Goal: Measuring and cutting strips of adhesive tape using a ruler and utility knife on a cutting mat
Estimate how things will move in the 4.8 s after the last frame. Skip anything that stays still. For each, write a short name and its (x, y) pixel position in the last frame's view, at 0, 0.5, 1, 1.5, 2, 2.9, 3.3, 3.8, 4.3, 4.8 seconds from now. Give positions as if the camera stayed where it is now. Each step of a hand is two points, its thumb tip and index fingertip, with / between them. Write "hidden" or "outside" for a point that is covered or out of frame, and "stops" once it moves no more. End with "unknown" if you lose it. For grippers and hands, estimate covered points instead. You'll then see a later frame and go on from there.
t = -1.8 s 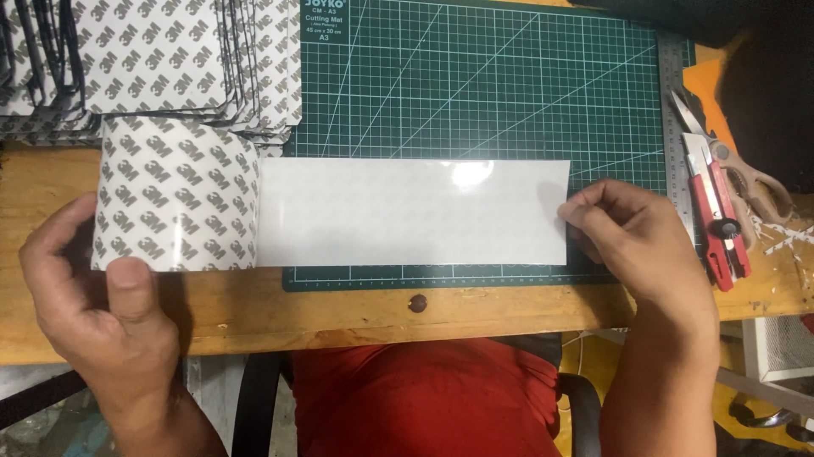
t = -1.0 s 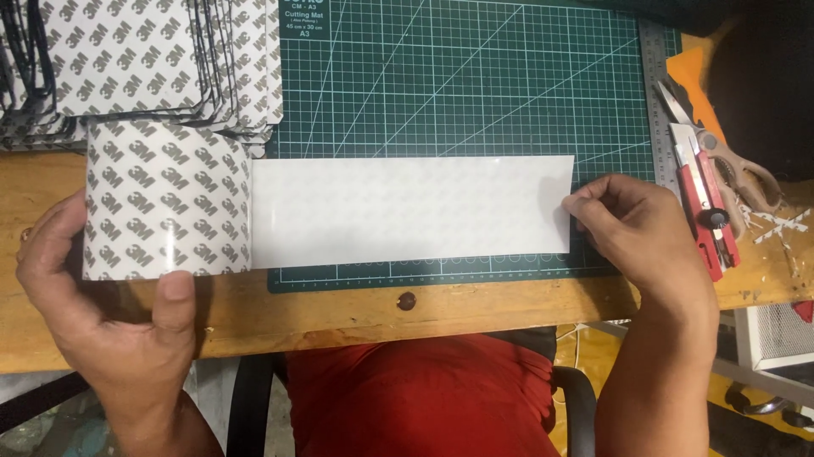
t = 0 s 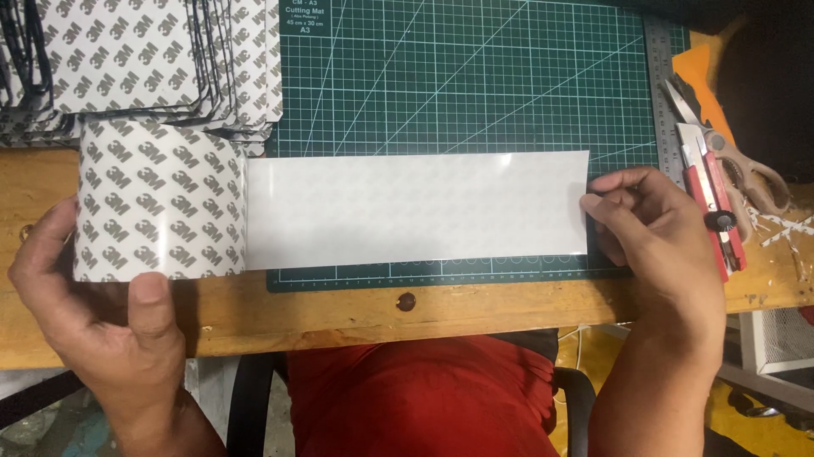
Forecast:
roll of 3M adhesive tape: (161, 201) (168, 203) (174, 202) (178, 205) (181, 203) (187, 205) (186, 204) (179, 201) (184, 198) (184, 196)
left hand: (147, 278)/(65, 212) (163, 278)/(75, 213) (171, 278)/(80, 210) (177, 279)/(84, 209) (181, 276)/(87, 209) (189, 274)/(89, 209) (191, 276)/(90, 208) (191, 275)/(92, 205) stops
right hand: (591, 197)/(597, 188) (593, 202)/(598, 190) (592, 203)/(596, 195) (615, 196)/(618, 190) (619, 198)/(623, 194) (610, 201)/(610, 198) (606, 203)/(605, 201) stops

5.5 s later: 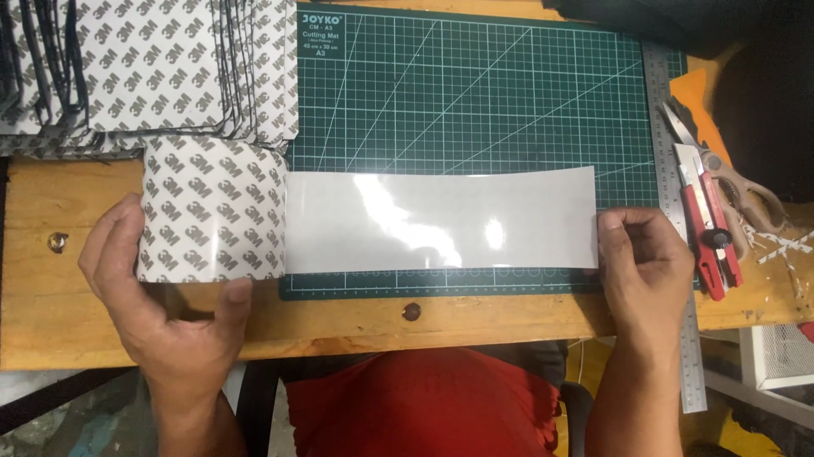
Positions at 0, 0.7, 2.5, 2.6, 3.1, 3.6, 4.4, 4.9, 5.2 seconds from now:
roll of 3M adhesive tape: (214, 209) (217, 211) (231, 207) stops
left hand: (239, 280)/(132, 216) (242, 288)/(133, 217) (174, 333)/(74, 229) (162, 340)/(58, 238) (283, 373)/(230, 283) (319, 356)/(293, 303) (279, 368)/(244, 320) (378, 310)/(384, 226) (332, 179)/(363, 151)
right hand: (609, 217)/(604, 225) (624, 216)/(619, 223) (723, 75)/(733, 25) (718, 44)/(725, 14) (603, 9)/outside outside unknown

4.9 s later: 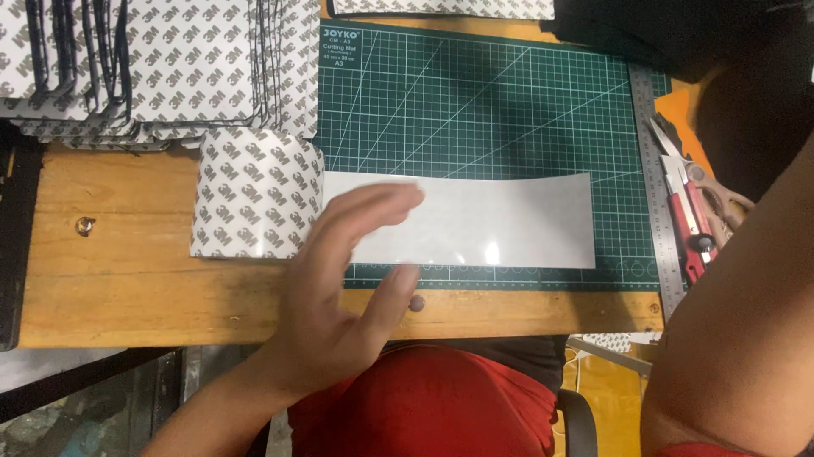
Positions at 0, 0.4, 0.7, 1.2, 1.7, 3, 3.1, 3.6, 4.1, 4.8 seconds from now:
3M-printed backing paper strip: hidden hidden (566, 125) (490, 188) (466, 198) (483, 120) (496, 95) (727, 34) (705, 47) (670, 41)
left hand: (406, 266)/(411, 197) (366, 158)/(391, 139) (370, 187)/(367, 197) (324, 239)/(290, 225) (329, 243)/(301, 232) (296, 171)/(259, 155) (291, 128)/(264, 101) (252, 178)/(233, 144) (278, 237)/(242, 179) (284, 252)/(211, 182)

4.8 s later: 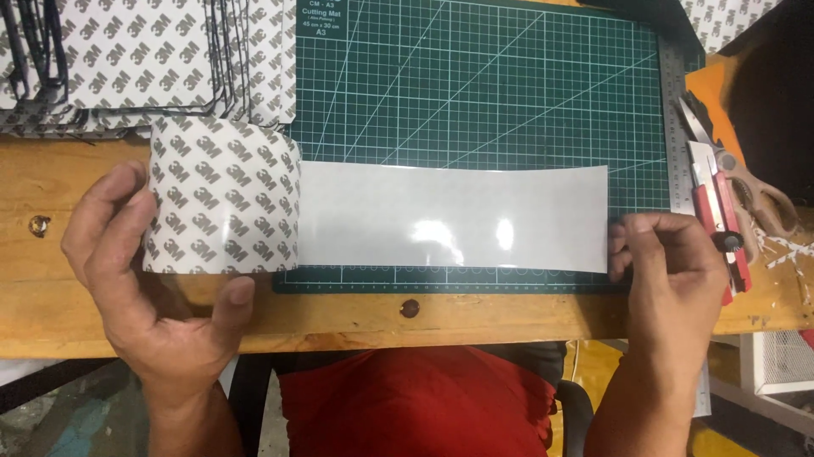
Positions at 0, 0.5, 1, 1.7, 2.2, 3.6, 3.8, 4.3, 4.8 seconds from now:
roll of 3M adhesive tape: (224, 196) (208, 197) (208, 197) (193, 193) (171, 194) (185, 193) stops
left hand: (243, 278)/(144, 201) (254, 270)/(141, 201) (233, 268)/(130, 202) (217, 259)/(105, 199) (146, 265)/(78, 200) (152, 274)/(88, 207) (151, 273)/(89, 206) (181, 270)/(97, 199) (176, 273)/(97, 204)
right hand: (636, 219)/(629, 229) (619, 232)/(613, 235) (608, 236)/(605, 232) (615, 230)/(607, 229) (615, 229)/(608, 233) (615, 225)/(614, 227) (611, 225)/(609, 231) (608, 224)/(610, 232) (624, 222)/(621, 229)

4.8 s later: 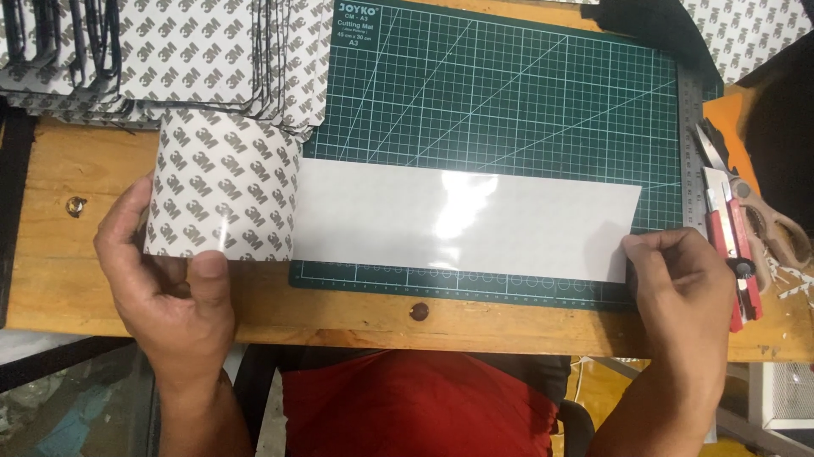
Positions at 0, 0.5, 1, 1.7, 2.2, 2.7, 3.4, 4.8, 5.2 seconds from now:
roll of 3M adhesive tape: (224, 185) (226, 185) (232, 185) (244, 185) (242, 188) (248, 191) (254, 189) (247, 185) (247, 185)
3M-printed backing paper strip: (745, 33) (745, 33) (745, 33) (745, 33) (745, 33) (745, 33) (745, 31) (725, 14) (556, 253)
left hand: (208, 258)/(140, 189) (207, 256)/(142, 188) (220, 256)/(146, 184) (248, 256)/(163, 183) (243, 259)/(163, 181) (254, 263)/(172, 183) (263, 260)/(182, 182) (430, 254)/(486, 218) (352, 222)/(422, 169)
right hand: (637, 242)/(634, 250) (667, 249)/(656, 247) (668, 238)/(664, 242) (674, 238)/(671, 243) (707, 238)/(693, 245) (754, 243)/(766, 241) (706, 52)/outside outside (641, 327)/(663, 305)

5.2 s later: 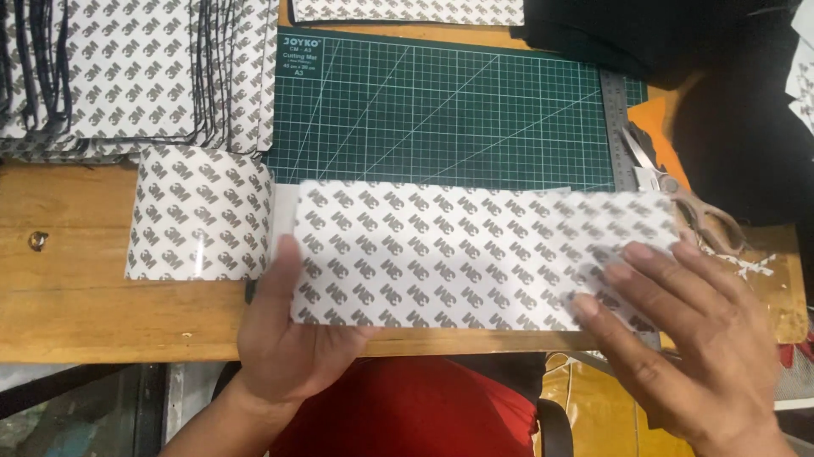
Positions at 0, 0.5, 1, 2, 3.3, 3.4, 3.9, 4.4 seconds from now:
3M-printed backing paper strip: (483, 258) (467, 258) (479, 237) (459, 220) (441, 231) stops
left hand: (289, 242)/(355, 189) (350, 323)/(302, 274) (343, 274)/(336, 305) (328, 266)/(296, 248) (303, 258)/(290, 262) (305, 258)/(290, 263) (324, 254)/(308, 269) (329, 253)/(313, 273)
right hand: (576, 322)/(583, 299) (661, 290)/(645, 223) (634, 238)/(645, 219) (609, 245)/(613, 249) (595, 251)/(590, 258) (590, 250)/(586, 257) (585, 249)/(576, 256) (579, 251)/(574, 257)

